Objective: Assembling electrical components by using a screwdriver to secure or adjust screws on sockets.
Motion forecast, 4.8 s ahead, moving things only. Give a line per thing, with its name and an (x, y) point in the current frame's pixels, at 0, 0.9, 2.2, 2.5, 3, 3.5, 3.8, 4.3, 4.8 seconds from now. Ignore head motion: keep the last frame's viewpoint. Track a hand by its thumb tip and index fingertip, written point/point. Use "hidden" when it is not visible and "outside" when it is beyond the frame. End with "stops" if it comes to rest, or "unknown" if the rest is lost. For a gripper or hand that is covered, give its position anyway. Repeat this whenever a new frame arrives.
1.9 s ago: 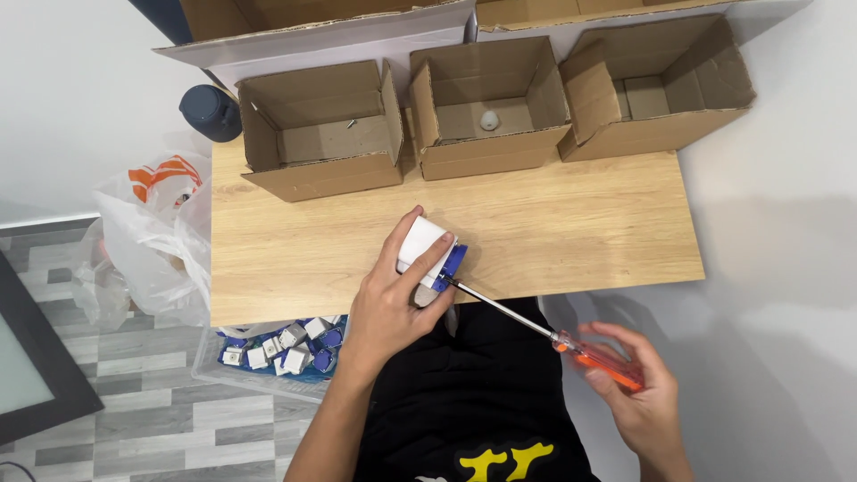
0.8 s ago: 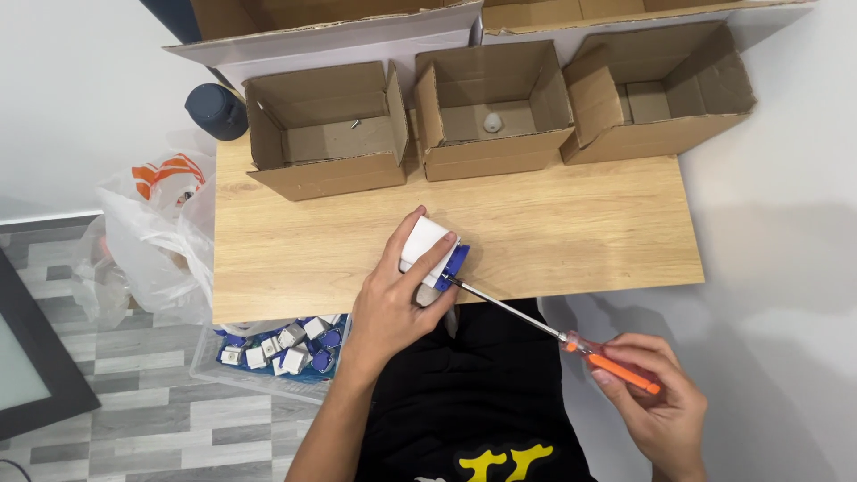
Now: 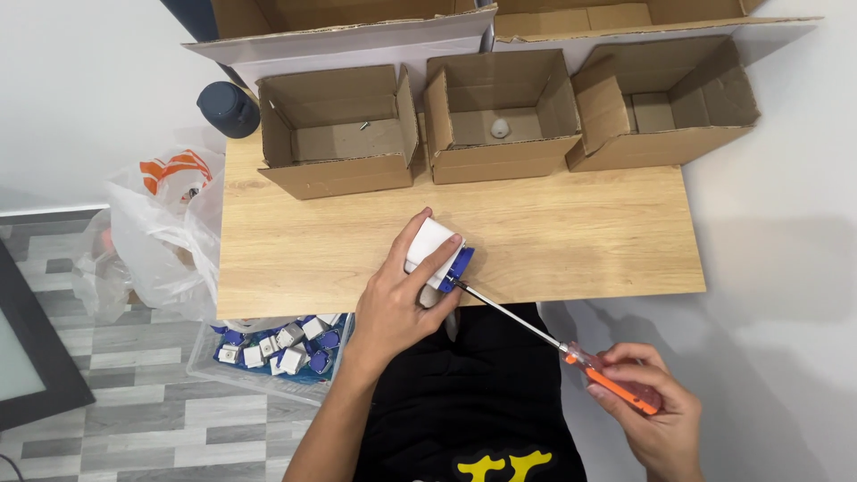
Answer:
orange-handled screwdriver: (562, 348) (585, 351) (525, 318) (546, 308) (550, 324) (546, 352) (541, 350) (539, 349) (555, 337)
small metal screw: hidden (465, 279) (346, 113) (348, 129) (351, 153) stops
left hand: (458, 285)/(457, 239) (450, 297)/(432, 235) (338, 132)/(350, 113) (412, 217)/(400, 169) (469, 288)/(455, 231) (463, 271)/(472, 227) (471, 270)/(472, 229) stops
right hand: (592, 392)/(604, 375) (629, 400)/(646, 389) (556, 361)/(565, 343) (581, 358)/(584, 340) (582, 373)/(566, 337) (577, 392)/(572, 363) (571, 389)/(563, 359) (570, 390)/(562, 357) (577, 384)/(606, 339)

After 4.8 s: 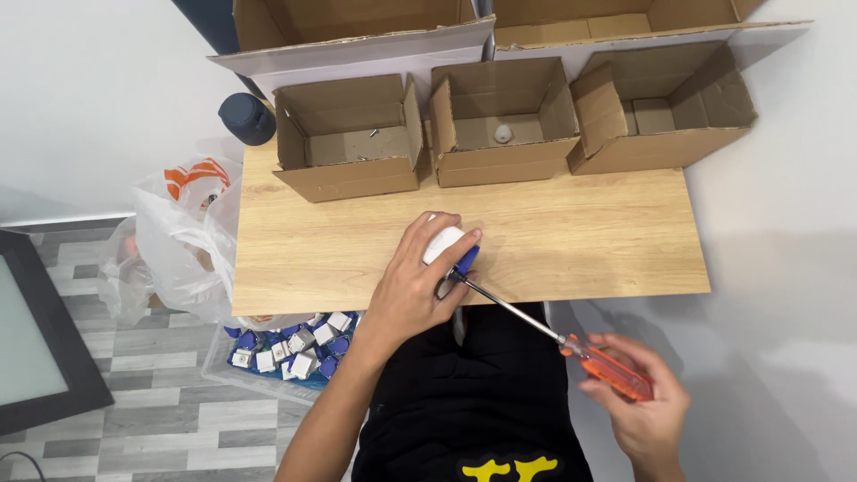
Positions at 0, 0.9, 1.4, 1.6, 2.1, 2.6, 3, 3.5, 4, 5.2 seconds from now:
orange-handled screwdriver: (558, 337) (561, 330) (566, 323) (563, 327) (568, 326) (572, 325) (568, 326) (570, 330) stops
right hand: (580, 384)/(610, 340) (619, 352)/(597, 347) (603, 368)/(619, 340) (624, 347)/(601, 342) (606, 369)/(619, 347) (617, 362)/(620, 338) (634, 348)/(614, 326) (610, 373)/(619, 362) (609, 372)/(618, 354) (621, 360)/(608, 348)

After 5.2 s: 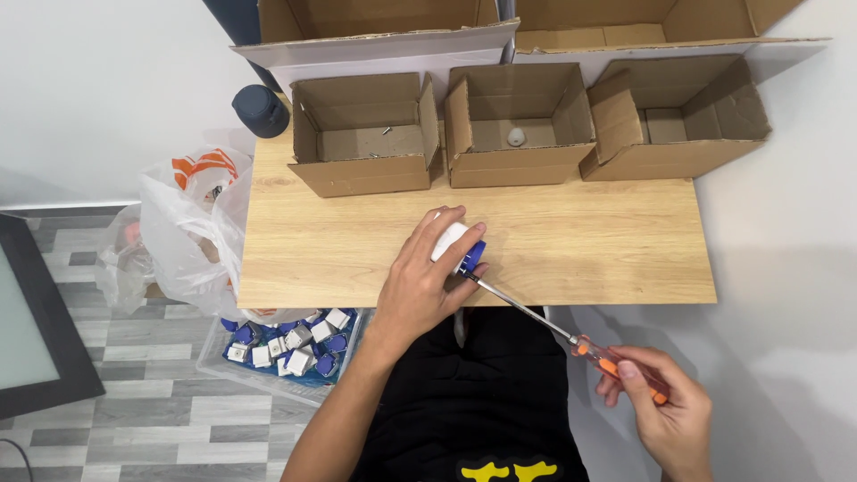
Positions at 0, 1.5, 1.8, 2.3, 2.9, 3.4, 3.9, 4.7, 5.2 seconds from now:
orange-handled screwdriver: (572, 339) (567, 339) (574, 336) (570, 339) (546, 333) (569, 318) (587, 302) (569, 344) (570, 339)
small metal screw: hidden hidden hidden (458, 270) (453, 267) (354, 113) (342, 120) (324, 132) (324, 132)
left hand: (485, 265)/(481, 226) (485, 262)/(479, 221) (485, 267)/(481, 222) (452, 291)/(459, 244) (450, 275)/(458, 268) (357, 126)/(360, 75) (470, 270)/(462, 221) (470, 283)/(490, 239) (480, 289)/(489, 248)
right hand: (626, 366)/(613, 354) (600, 380)/(609, 364) (611, 384)/(622, 381) (610, 389)/(628, 384) (582, 379)/(598, 381) (598, 366)/(608, 359) (628, 352)/(603, 331) (626, 380)/(612, 358) (627, 363)/(601, 351)

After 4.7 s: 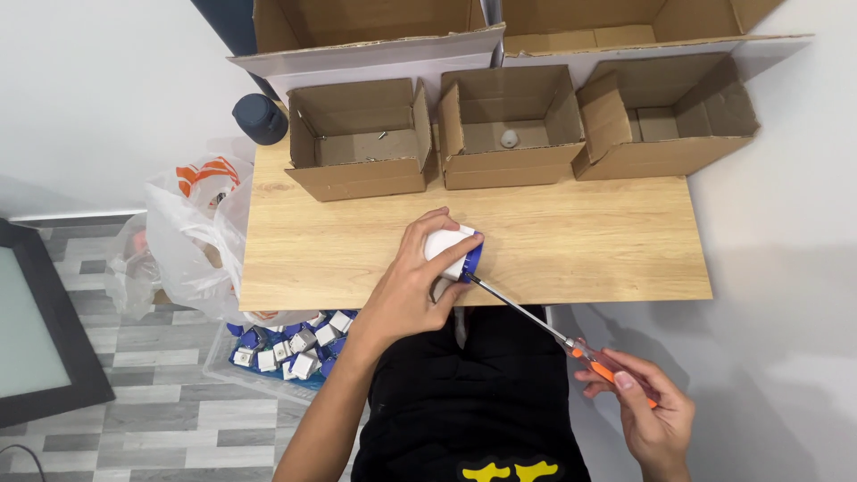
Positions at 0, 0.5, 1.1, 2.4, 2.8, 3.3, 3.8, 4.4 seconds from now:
orange-handled screwdriver: (565, 341) (567, 337) (573, 340) (580, 331) (576, 324) (574, 309) stops
blue and black socket insert: (473, 257) (470, 261) (469, 264) (470, 236) stops
left hand: (464, 282)/(481, 238) (473, 288)/(480, 246) (469, 287)/(482, 245) (469, 272)/(478, 240) (459, 264)/(476, 240) (466, 270)/(473, 242) (468, 271)/(472, 243) (453, 269)/(474, 237)
right hand: (622, 377)/(608, 354) (623, 359)/(598, 348) (623, 366)/(606, 347) (622, 359)/(622, 322) (614, 350)/(624, 319) (637, 324)/(630, 287) (614, 340)/(623, 322) (623, 325)/(629, 302)

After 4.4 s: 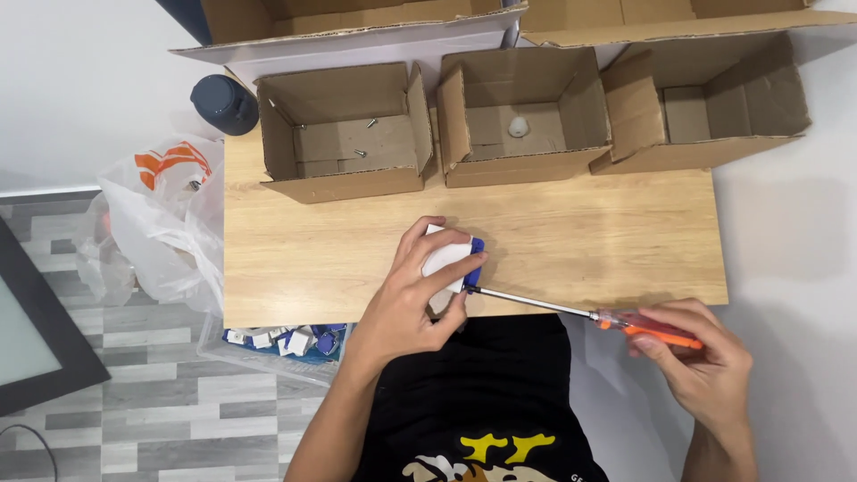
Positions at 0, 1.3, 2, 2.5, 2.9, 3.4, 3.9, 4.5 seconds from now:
left hand: (461, 290)/(485, 260) (460, 288)/(484, 256) (461, 287)/(485, 259) (462, 287)/(483, 258) (463, 285)/(484, 260) (479, 286)/(487, 257) stops
right hand: (638, 337)/(645, 314) (654, 328)/(637, 318) (650, 330)/(637, 315) (630, 346)/(646, 305) (644, 343)/(657, 315) (652, 328)/(641, 316) (665, 326)/(645, 309) (658, 341)/(648, 303)

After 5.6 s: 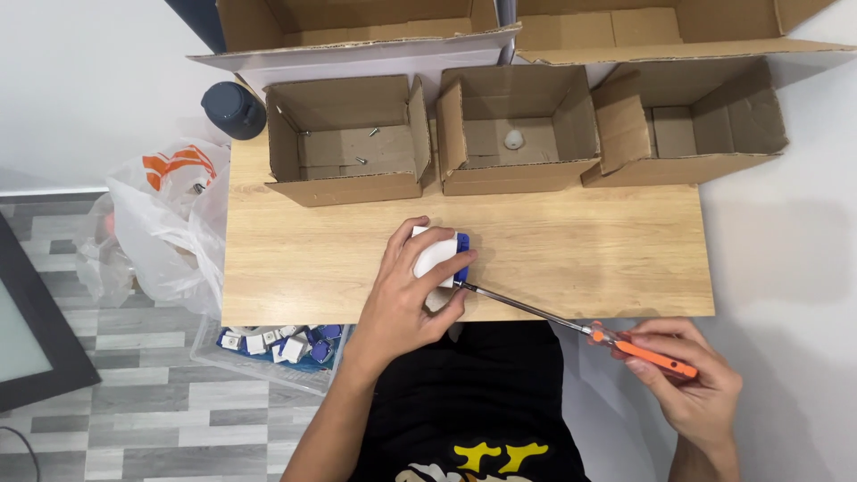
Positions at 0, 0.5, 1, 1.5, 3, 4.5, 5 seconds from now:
orange-handled screwdriver: (585, 331) (586, 318) (550, 314) (554, 310) (576, 289) (523, 253) (523, 253)
white socket housing: (434, 257) (430, 258) (434, 253) (434, 253) (441, 261) (400, 245) (394, 242)
blue and black socket insert: (462, 258) (461, 260) (461, 258) (461, 258) (467, 263) (481, 271) (498, 293)
small metal screw: (459, 283) (467, 275) (436, 269) (400, 247) (395, 158) stops
left hand: (462, 285)/(471, 258) (459, 301)/(448, 253) (430, 272)/(436, 263) (390, 249)/(399, 243) (469, 292)/(460, 227) (421, 268)/(418, 226) (495, 325)/(468, 269)
right hand: (632, 362)/(638, 342) (638, 356)/(655, 348) (597, 347)/(611, 340) (603, 346)/(614, 341) (616, 325)/(627, 323) (477, 294)/(494, 256) (522, 311)/(519, 278)

